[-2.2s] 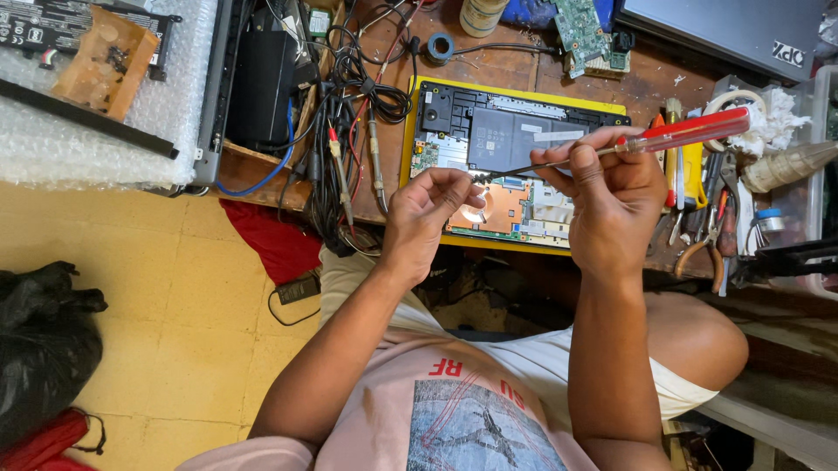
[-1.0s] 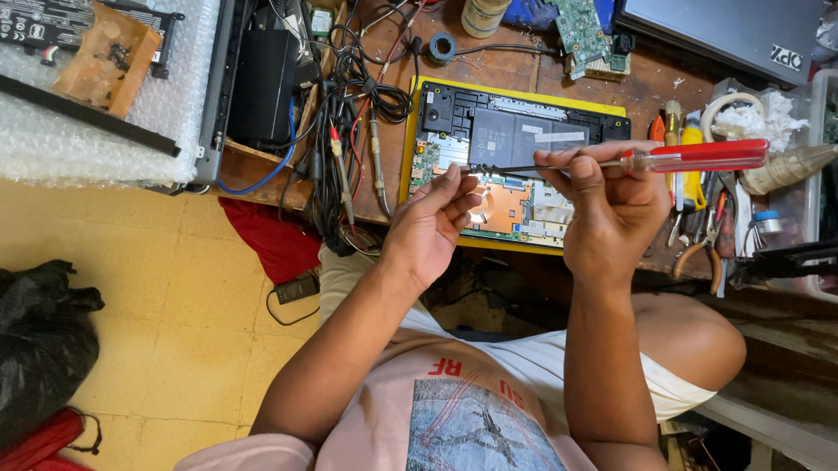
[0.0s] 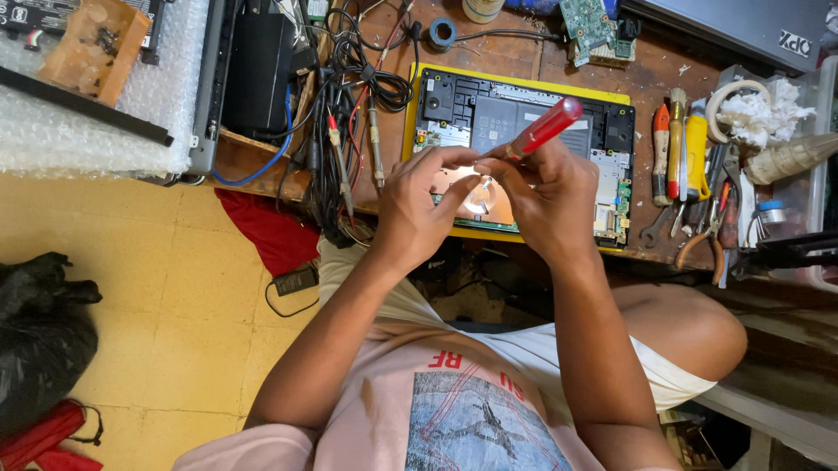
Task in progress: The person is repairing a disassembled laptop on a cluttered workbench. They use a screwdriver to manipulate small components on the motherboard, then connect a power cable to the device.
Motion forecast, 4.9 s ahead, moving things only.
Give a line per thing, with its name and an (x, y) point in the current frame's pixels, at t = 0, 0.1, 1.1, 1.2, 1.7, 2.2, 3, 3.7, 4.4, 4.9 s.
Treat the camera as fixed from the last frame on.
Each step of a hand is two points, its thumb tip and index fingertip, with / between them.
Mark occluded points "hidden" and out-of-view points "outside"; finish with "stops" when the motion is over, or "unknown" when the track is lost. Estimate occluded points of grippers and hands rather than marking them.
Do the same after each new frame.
red-handled screwdriver: (513, 149) (504, 154) (501, 145) (495, 146) (494, 152) (622, 116) (625, 159) (628, 158) (647, 156) (667, 173)
left hand: (475, 173)/(476, 148) (491, 177)/(482, 158) (488, 166)/(496, 172) (477, 162)/(490, 165) (479, 162)/(496, 146) (503, 194)/(513, 160) (541, 192)/(539, 158) (538, 197)/(552, 171) (536, 200)/(542, 184) (531, 186)/(536, 184)
right hand: (491, 158)/(504, 157) (481, 160)/(503, 158) (472, 167)/(518, 58) (490, 151)/(502, 79) (476, 143)/(497, 122) (644, 95)/(653, 80) (599, 158)/(597, 157) (601, 164)/(603, 157) (589, 166)/(592, 162) (589, 173)/(599, 174)

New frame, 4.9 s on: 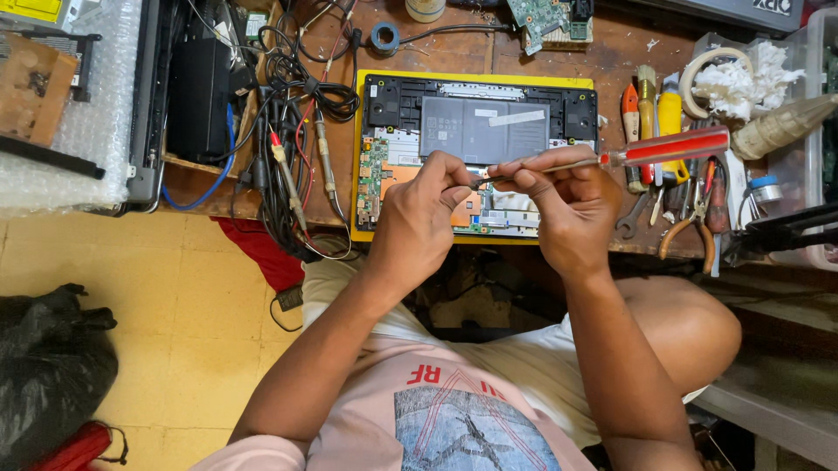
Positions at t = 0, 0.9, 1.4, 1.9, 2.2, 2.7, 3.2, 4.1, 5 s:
red-handled screwdriver: (600, 160) (618, 150) (606, 161) (606, 162) (601, 164) (557, 164) (438, 184) (420, 189) (546, 144)
left hand: (463, 186)/(464, 184) (424, 156)/(434, 167) (431, 159)/(441, 167) (444, 167)/(448, 173) (444, 171)/(446, 174) (398, 189)/(396, 190) (359, 200)/(370, 182) (420, 223)/(409, 192) (433, 213)/(438, 188)
right hand: (520, 168)/(531, 167) (579, 147)/(579, 147) (569, 157)/(563, 155) (567, 159)/(563, 156) (561, 161)/(556, 159) (512, 165)/(507, 163) (401, 203)/(399, 203) (402, 204)/(413, 203) (482, 181)/(483, 169)

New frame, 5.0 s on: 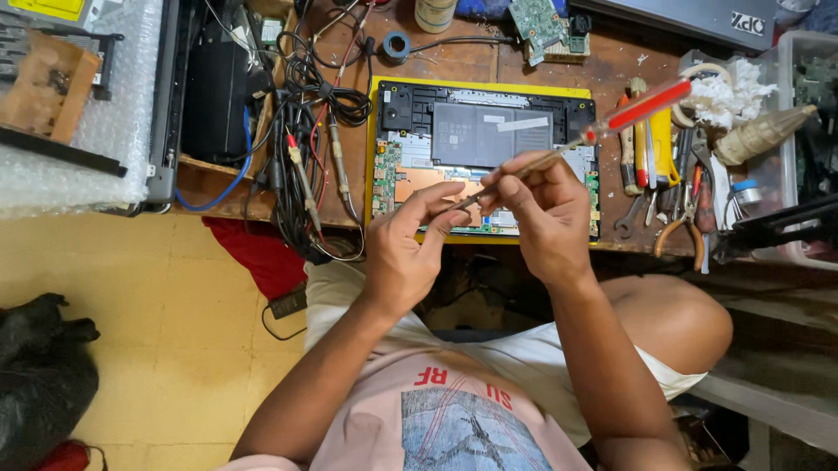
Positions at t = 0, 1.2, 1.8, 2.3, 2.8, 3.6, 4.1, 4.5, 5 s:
red-handled screwdriver: (566, 148) (595, 180) (585, 175) (587, 172) (651, 134) (610, 144) stops
left hand: (458, 212)/(464, 188) (471, 204)/(488, 191) (470, 205)/(490, 191) (474, 203)/(489, 194) (377, 156)/(386, 146) (349, 173)/(364, 148) (371, 163)/(374, 152) (404, 152)/(387, 125) (404, 154)/(388, 126)
right hand: (504, 182)/(505, 171) (539, 195)/(546, 191) (538, 191)/(543, 183) (541, 186)/(542, 180) (647, 165)/(633, 155) (604, 198)/(609, 170) (615, 186)/(619, 173) (560, 159)/(549, 151) (522, 185)/(518, 185)

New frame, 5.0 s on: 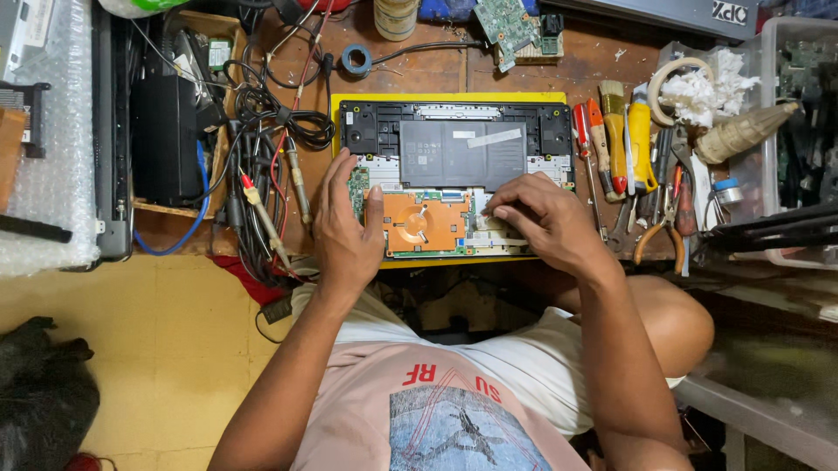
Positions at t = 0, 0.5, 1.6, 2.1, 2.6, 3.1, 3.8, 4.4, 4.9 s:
left hand: (370, 188)/(353, 156) (370, 191)/(353, 160) (483, 244)/(476, 215) (485, 243)/(474, 215) (484, 246)/(473, 218) (482, 246)/(469, 217) (479, 250)/(466, 218) (479, 255)/(467, 220) (477, 257)/(465, 220)
right hand: (497, 208)/(492, 208) (490, 212)/(484, 205) (488, 210)/(483, 204) (484, 207)/(483, 202) (481, 208)/(485, 205) (479, 207)/(489, 208) (481, 214)/(489, 213) (481, 213)/(490, 211) (471, 210)/(487, 209)

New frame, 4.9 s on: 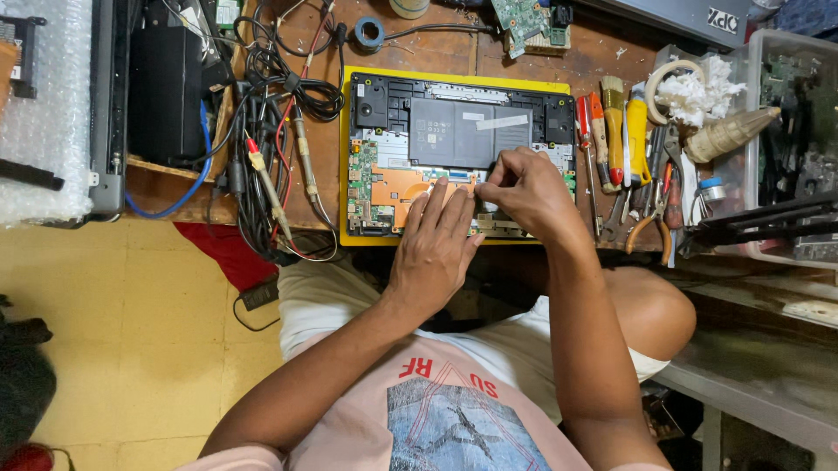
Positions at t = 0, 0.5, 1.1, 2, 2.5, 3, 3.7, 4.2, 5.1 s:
thin black power cable with plug: hidden hidden hidden hidden (260, 167) (261, 171) (283, 210) (312, 205) (323, 187)
left hand: (484, 235)/(473, 199) (475, 236)/(467, 201) (275, 161)/(271, 146) (235, 185)/(220, 162) (266, 178)/(249, 169) (254, 184)/(240, 173) (265, 214)/(303, 233) (326, 212)/(310, 203) (334, 201)/(333, 195)
right hand: (477, 191)/(493, 191) (483, 194)/(497, 192) (490, 172)/(498, 181) (279, 251)/(268, 221) (272, 178)/(286, 155) (275, 182)/(277, 170) (297, 217)/(281, 204) (454, 158)/(451, 137) (582, 155)/(573, 153)

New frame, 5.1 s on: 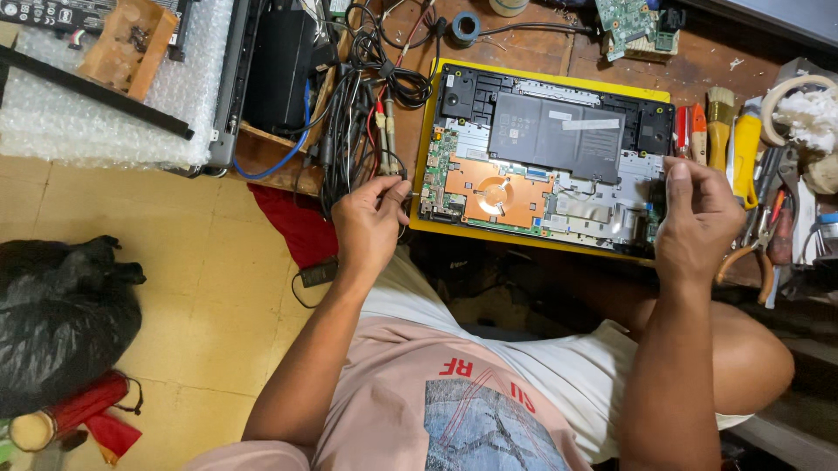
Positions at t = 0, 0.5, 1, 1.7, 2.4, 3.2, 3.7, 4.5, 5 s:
thin black power cable with plug: (398, 170) (411, 167) (415, 168) (414, 166) (415, 167) (416, 166) (412, 161) (430, 117) (430, 119)
left hand: (407, 185)/(405, 180) (416, 181)/(412, 177) (418, 181)/(415, 180) (416, 179)/(417, 185) (418, 178)/(418, 186) (419, 179)/(419, 189) (397, 165)/(398, 164) (447, 131)/(447, 133) (447, 130)/(452, 132)
right hand: (675, 166)/(664, 163) (750, 182)/(690, 151) (790, 199)/(699, 148) (784, 194)/(693, 147) (779, 193)/(692, 148) (780, 194)/(692, 148) (785, 185)/(708, 140) (461, 129)/(460, 131) (462, 127)/(460, 130)

